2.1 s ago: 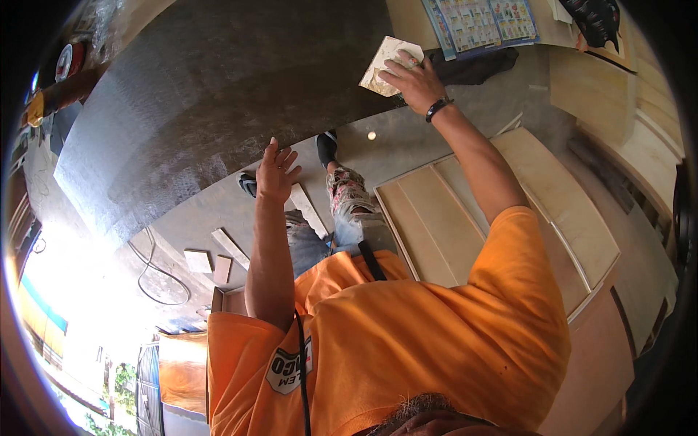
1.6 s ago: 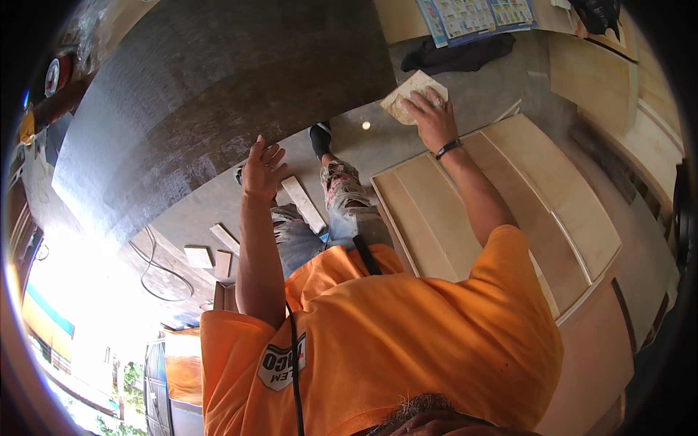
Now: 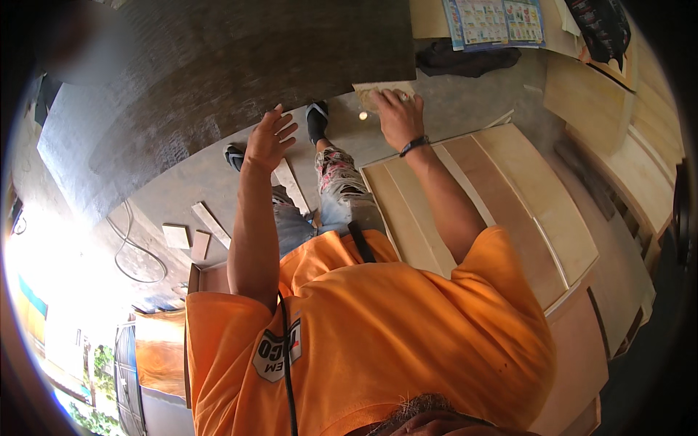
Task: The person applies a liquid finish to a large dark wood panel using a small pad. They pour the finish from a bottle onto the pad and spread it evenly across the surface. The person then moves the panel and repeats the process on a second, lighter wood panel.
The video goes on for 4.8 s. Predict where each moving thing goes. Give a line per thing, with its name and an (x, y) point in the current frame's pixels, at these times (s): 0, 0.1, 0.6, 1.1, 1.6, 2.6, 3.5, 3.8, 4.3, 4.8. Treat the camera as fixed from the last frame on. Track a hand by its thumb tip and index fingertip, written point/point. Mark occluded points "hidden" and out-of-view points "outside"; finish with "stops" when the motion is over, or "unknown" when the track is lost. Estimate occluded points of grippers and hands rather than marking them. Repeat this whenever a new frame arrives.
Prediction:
small square spreader pad: (383, 95) (391, 118) (415, 25) (350, 56) (299, 81) (354, 129) (265, 97) (149, 171) (91, 217) (82, 239)
large dark wood panel: (224, 71) (229, 63) (230, 54) (214, 68) (210, 79) (172, 84) (163, 97) (151, 110) (103, 163) (83, 141)
left hand: (273, 109)/(282, 108) (274, 109)/(283, 107) (277, 104)/(285, 102) (280, 139)/(284, 135) (146, 171)/(160, 168) (84, 218)/(96, 227) (73, 203)/(86, 214) (81, 203)/(92, 207) (69, 206)/(92, 209) (109, 237)/(107, 238)
right hand: (385, 108)/(377, 96) (397, 126)/(389, 110) (405, 35)/(403, 20) (351, 66)/(359, 65) (324, 81)/(333, 77) (369, 122)/(376, 122) (301, 94)/(311, 94) (176, 163)/(184, 156) (99, 227)/(105, 220) (161, 181)/(167, 181)

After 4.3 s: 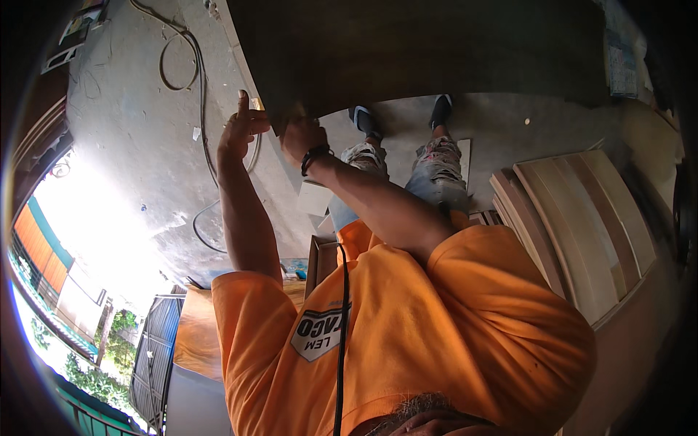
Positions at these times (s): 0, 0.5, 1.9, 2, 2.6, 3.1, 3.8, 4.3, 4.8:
small square spreader pad: (297, 112) (468, 75) hidden hidden hidden hidden hidden hidden hidden
large dark wood panel: (420, 49) (413, 14) (413, 14) (413, 14) (413, 14) (413, 14) (443, 23) (441, 10) outside
left hand: (242, 94)/(267, 115) (239, 172)/(233, 173) (387, 267)/(394, 264) (394, 264)/(401, 261) (325, 246)/(334, 246) (334, 182)/(343, 179) (407, 100)/(418, 106) (407, 91)/(429, 86) (413, 90)/(419, 92)
right hand: (284, 134)/(294, 130) (467, 100)/(469, 103) unknown

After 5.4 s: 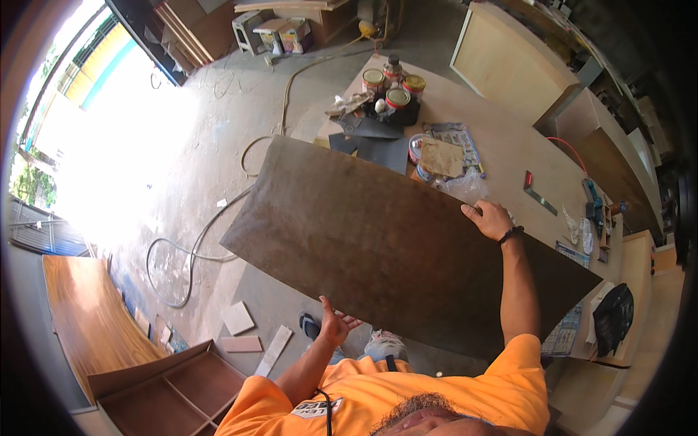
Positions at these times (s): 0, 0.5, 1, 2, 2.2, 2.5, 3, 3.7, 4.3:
large dark wood panel: (404, 251) (338, 232) (256, 185) (200, 96) (206, 85) (232, 68) (255, 32) (284, 11) outside
left hand: (321, 297)/(344, 299) (229, 272)/(267, 274) (168, 236)/(202, 237) (142, 123)/(160, 126) (149, 105)/(166, 108) (174, 75)/(188, 81) (199, 31)/(211, 37) outside/(248, 4) (257, 9)/(260, 13)
right hand: (464, 207)/(480, 213) (354, 156)/(398, 166) (231, 105)/(265, 103) (183, 53)/(199, 48) (196, 42)/(212, 39) (223, 28)/(236, 28) outside outside (293, 10)/(299, 13)

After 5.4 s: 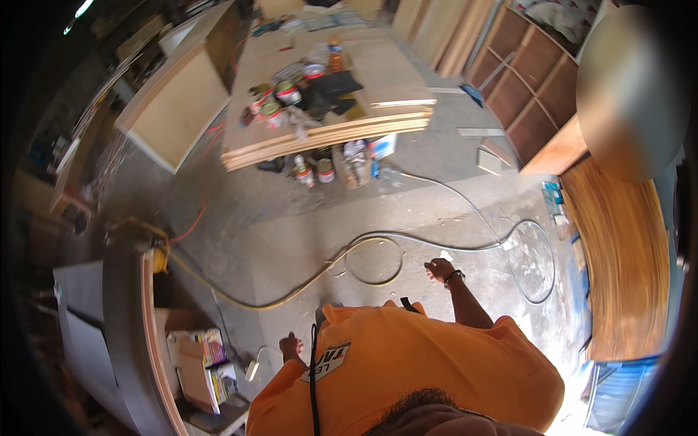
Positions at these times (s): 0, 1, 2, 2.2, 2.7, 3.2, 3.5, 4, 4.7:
small square spreader pad: hidden hidden (322, 33) (320, 12) (334, 42) (381, 139) (331, 215) (237, 370) (192, 394)
left hand: (291, 339)/(285, 341) (423, 111)/(418, 118) (460, 149)/(468, 156) (477, 148)/(485, 155) (491, 184)/(494, 189) (450, 302)/(452, 301) (392, 341)/(392, 339) (424, 377)/(427, 370) outside
right hand: (414, 262)/(419, 271) (470, 245)/(469, 253) (330, 33)/(322, 27) (322, 15)/(319, 14) (341, 40)/(341, 46) (381, 131)/(382, 134) (369, 195)/(364, 189) (231, 369)/(229, 367) (188, 397)/(187, 391)

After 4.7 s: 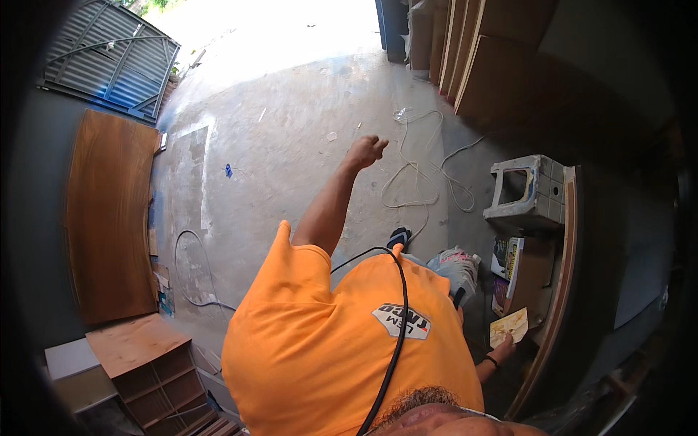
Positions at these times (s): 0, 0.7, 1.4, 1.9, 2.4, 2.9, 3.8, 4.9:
small square spreader pad: (508, 328) (620, 257) (607, 212) (596, 226) (588, 234) (564, 242) (545, 271) (406, 181)
large dark wood panel: (594, 283) (594, 283) (594, 283) (567, 253) (567, 258) (561, 269) (584, 340) (584, 340)
left hand: (386, 142)/(379, 151) (425, 203)/(415, 213) (545, 205)/(538, 208) (575, 201)/(556, 208) (578, 200)/(562, 214) (578, 199)/(560, 213) (538, 203)/(533, 204) (263, 313)/(269, 315)
right hand: (512, 332)/(513, 328) (619, 263)/(618, 266) (608, 223)/(608, 217) (597, 235)/(597, 231) (587, 244)/(585, 242) (566, 253)/(563, 254) (551, 277)/(550, 281) (407, 176)/(410, 175)

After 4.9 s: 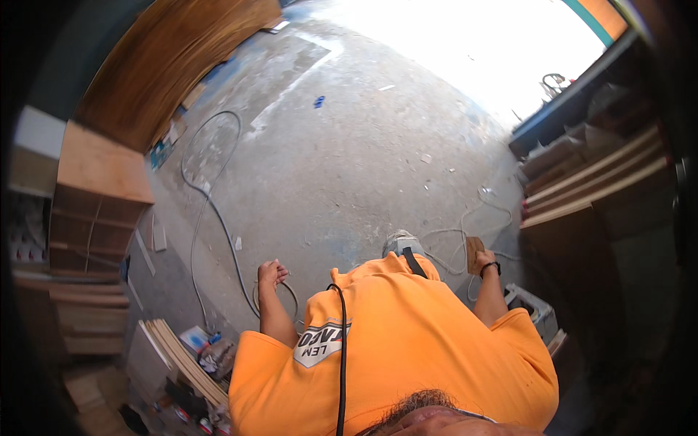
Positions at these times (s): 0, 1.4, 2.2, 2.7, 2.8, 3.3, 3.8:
small square spreader pad: (474, 254) hidden (103, 248) (101, 276) (101, 281) (101, 304) (94, 312)
left hand: (278, 257)/(282, 263) (149, 268)/(151, 268) (178, 297)/(181, 293) (141, 346)/(142, 347) (133, 349)/(135, 351) (133, 364)/(139, 366) (155, 398)/(164, 402)
right hand: (479, 252)/(479, 252) (203, 154)/(209, 155) (104, 246)/(106, 244) (110, 255)/(112, 252) (109, 261)/(111, 258) (100, 305)/(100, 301) (94, 312)/(94, 311)

